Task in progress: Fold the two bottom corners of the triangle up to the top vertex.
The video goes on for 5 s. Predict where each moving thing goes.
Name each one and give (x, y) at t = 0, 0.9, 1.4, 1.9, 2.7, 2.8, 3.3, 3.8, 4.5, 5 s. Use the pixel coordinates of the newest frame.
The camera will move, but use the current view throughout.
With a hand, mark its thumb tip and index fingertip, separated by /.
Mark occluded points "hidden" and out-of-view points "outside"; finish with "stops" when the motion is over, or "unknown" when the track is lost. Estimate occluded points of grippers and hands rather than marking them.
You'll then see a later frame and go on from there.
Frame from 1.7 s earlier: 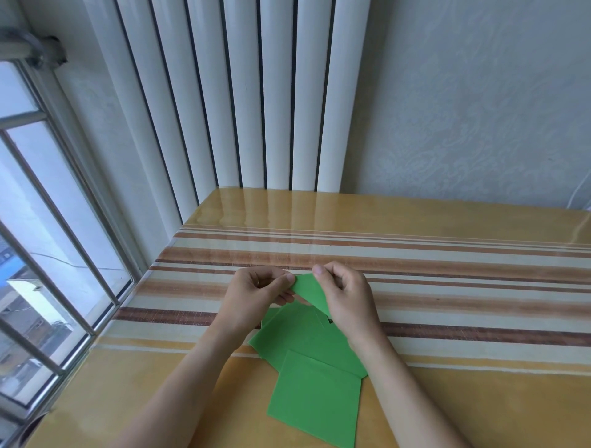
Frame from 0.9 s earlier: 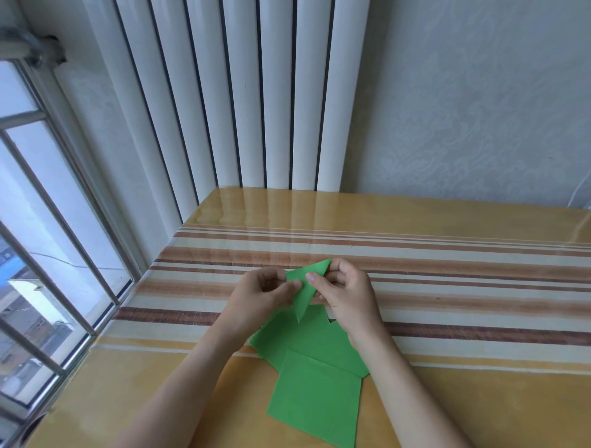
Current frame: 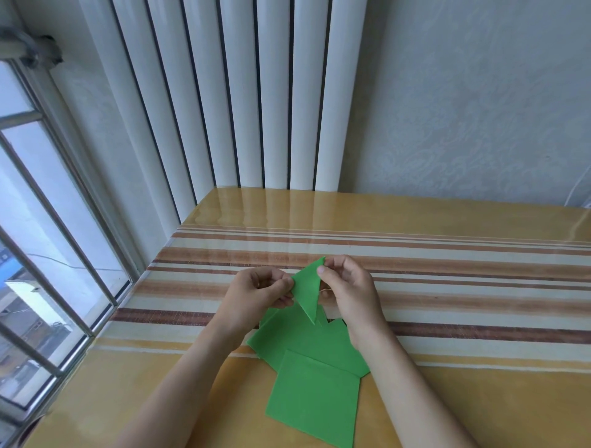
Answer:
folded green paper triangle: (308, 286) (306, 286) (299, 275) (288, 261) (279, 281) (279, 283) (291, 295) (292, 294) (287, 291) (292, 282)
left hand: (288, 282)/(291, 290) (292, 284)/(295, 290) (292, 283)/(292, 284) (285, 279)/(286, 280) (289, 274)/(287, 287) (291, 276)/(292, 289) (293, 280)/(295, 281) (284, 271)/(288, 274) (273, 264)/(279, 270) (275, 268)/(276, 272)
right hand: (320, 270)/(321, 270) (311, 275)/(313, 278) (302, 283)/(307, 284) (300, 284)/(302, 282) (309, 275)/(313, 266) (305, 278)/(303, 275) (300, 280)/(299, 285) (303, 279)/(303, 288) (303, 282)/(302, 291) (318, 269)/(315, 277)

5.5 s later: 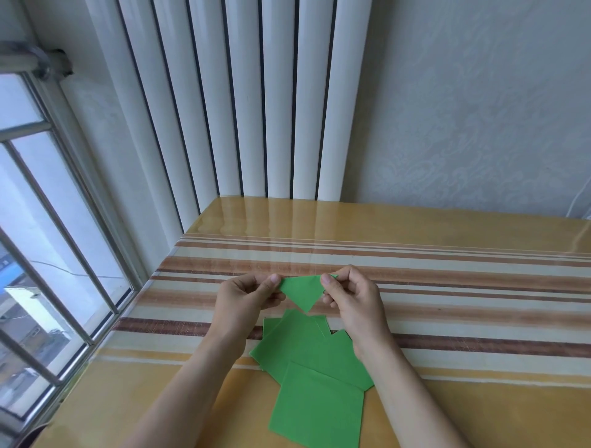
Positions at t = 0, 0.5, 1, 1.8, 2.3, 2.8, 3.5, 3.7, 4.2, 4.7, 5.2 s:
folded green paper triangle: (304, 289) (300, 308) (297, 311) (300, 312) (305, 311) (306, 309) (303, 314) (301, 312) (299, 301) (299, 296) (316, 296)
left hand: (276, 280)/(278, 288) (297, 290)/(296, 294) (294, 292)/(295, 301) (297, 294)/(297, 303) (295, 295)/(295, 303) (287, 296)/(291, 294) (295, 296)/(297, 296) (295, 293)/(295, 292) (287, 287)/(288, 288) (284, 284)/(285, 284) (295, 291)/(292, 305)
right hand: (323, 278)/(331, 288) (309, 289)/(309, 293) (310, 287)/(303, 296) (303, 293)/(305, 300) (304, 293)/(307, 297) (309, 293)/(311, 298) (306, 297)/(309, 305) (304, 296)/(304, 302) (315, 292)/(315, 297) (323, 288)/(322, 291) (329, 276)/(324, 278)

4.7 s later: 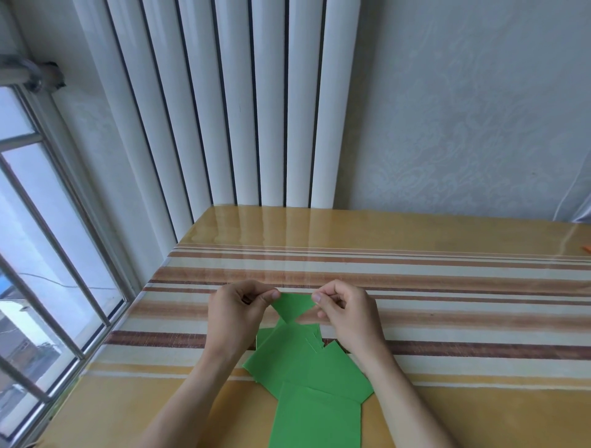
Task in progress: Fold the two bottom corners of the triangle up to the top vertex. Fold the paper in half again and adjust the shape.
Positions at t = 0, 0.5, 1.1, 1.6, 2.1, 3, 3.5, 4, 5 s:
folded green paper triangle: (293, 305) (309, 304) (302, 340) (299, 337) (298, 328) (301, 291) (321, 271) stops
green rectangular paper sheet: (317, 419) (317, 419) (317, 419) (317, 419) (317, 419) (317, 419) (317, 419) (323, 400) (292, 336)
stack of green paper sheets: (300, 361) (300, 361) (300, 361) (300, 361) (300, 361) (300, 361) (300, 361) (334, 359) (294, 368)
left hand: (277, 293)/(278, 293) (288, 300)/(286, 314) (290, 303)/(291, 307) (284, 296)/(284, 305) (286, 292)/(285, 301) (288, 300)/(288, 316) (323, 355)/(314, 336) (324, 380)/(326, 344) (283, 304)/(284, 295)
right hand: (317, 296)/(316, 300) (322, 284)/(317, 286) (295, 305)/(291, 304) (295, 301)/(294, 308) (297, 298)/(298, 306) (318, 294)/(316, 293) (332, 287)/(325, 276) (323, 288)/(323, 275) (304, 310)/(309, 314)

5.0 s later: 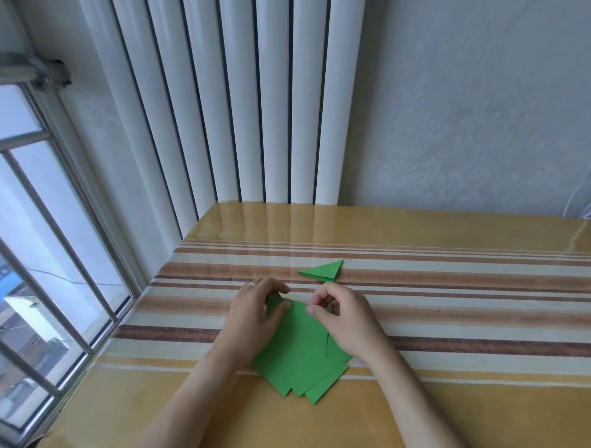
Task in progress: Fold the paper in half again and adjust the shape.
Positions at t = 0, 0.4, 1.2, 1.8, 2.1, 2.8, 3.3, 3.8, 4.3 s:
green rectangular paper sheet: (297, 331) (295, 301) (291, 313) (296, 285) (292, 277) (294, 315) (285, 299) (293, 315) (289, 312)
left hand: (288, 299)/(289, 290) (273, 288)/(275, 293) (279, 282)/(283, 297) (270, 278)/(281, 287) (270, 270)/(280, 285) (284, 298)/(276, 280) (275, 291)/(270, 290) (277, 286)/(281, 299) (277, 272)/(286, 290)
right hand: (309, 306)/(314, 309) (316, 290)/(322, 285) (313, 295)/(315, 296) (317, 280)/(315, 280) (317, 279)/(309, 284) (317, 296)/(315, 283) (310, 293)/(318, 281) (307, 293)/(314, 279) (294, 304)/(293, 296)

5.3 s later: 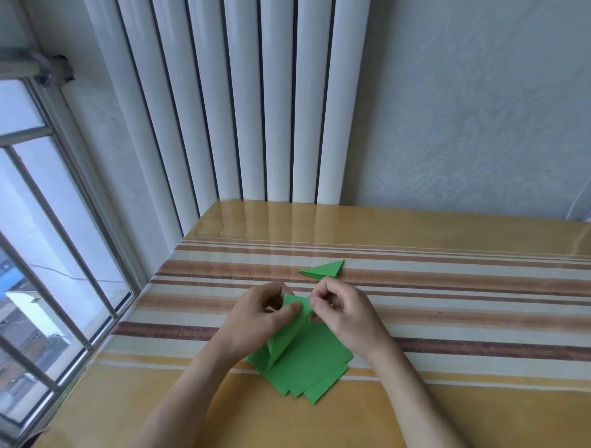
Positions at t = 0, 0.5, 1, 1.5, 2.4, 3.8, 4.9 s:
green rectangular paper sheet: (288, 326) (284, 325) (291, 323) (295, 324) (307, 323) (298, 329) (315, 307)
left hand: (298, 303)/(295, 311) (291, 280)/(292, 309) (286, 294)/(299, 293) (297, 303)/(301, 293) (296, 292)/(300, 292) (287, 282)/(287, 293) (300, 300)/(302, 295)
right hand: (311, 299)/(315, 308) (308, 300)/(313, 307) (306, 295)/(310, 302) (307, 290)/(311, 296) (301, 301)/(294, 300) (287, 308)/(287, 314) (308, 287)/(306, 296)

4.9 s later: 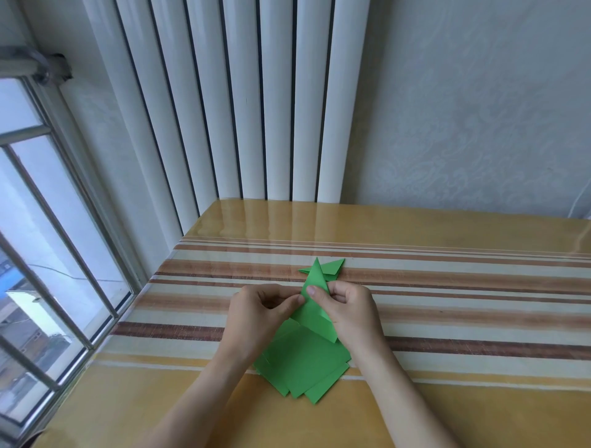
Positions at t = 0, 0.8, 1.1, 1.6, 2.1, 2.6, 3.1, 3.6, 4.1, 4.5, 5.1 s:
green rectangular paper sheet: (315, 307) (312, 324) (311, 323) (308, 320) (304, 309) (301, 304) (301, 295) (293, 299) (294, 321) (303, 331) (305, 331)
left hand: (300, 299)/(302, 294) (301, 306)/(301, 311) (299, 305)/(299, 313) (296, 302)/(299, 310) (290, 295)/(293, 300) (286, 291)/(289, 298) (283, 287)/(287, 291) (288, 286)/(288, 291) (292, 285)/(292, 290) (297, 288)/(298, 295) (297, 289)/(298, 294)
right hand: (308, 286)/(307, 295) (327, 278)/(324, 281) (320, 277)/(316, 286) (313, 285)/(311, 292) (310, 288)/(305, 291) (307, 291)/(302, 292) (312, 292)/(308, 291) (308, 297)/(307, 299) (296, 300)/(300, 308) (298, 294)/(298, 301) (298, 295)/(299, 304)

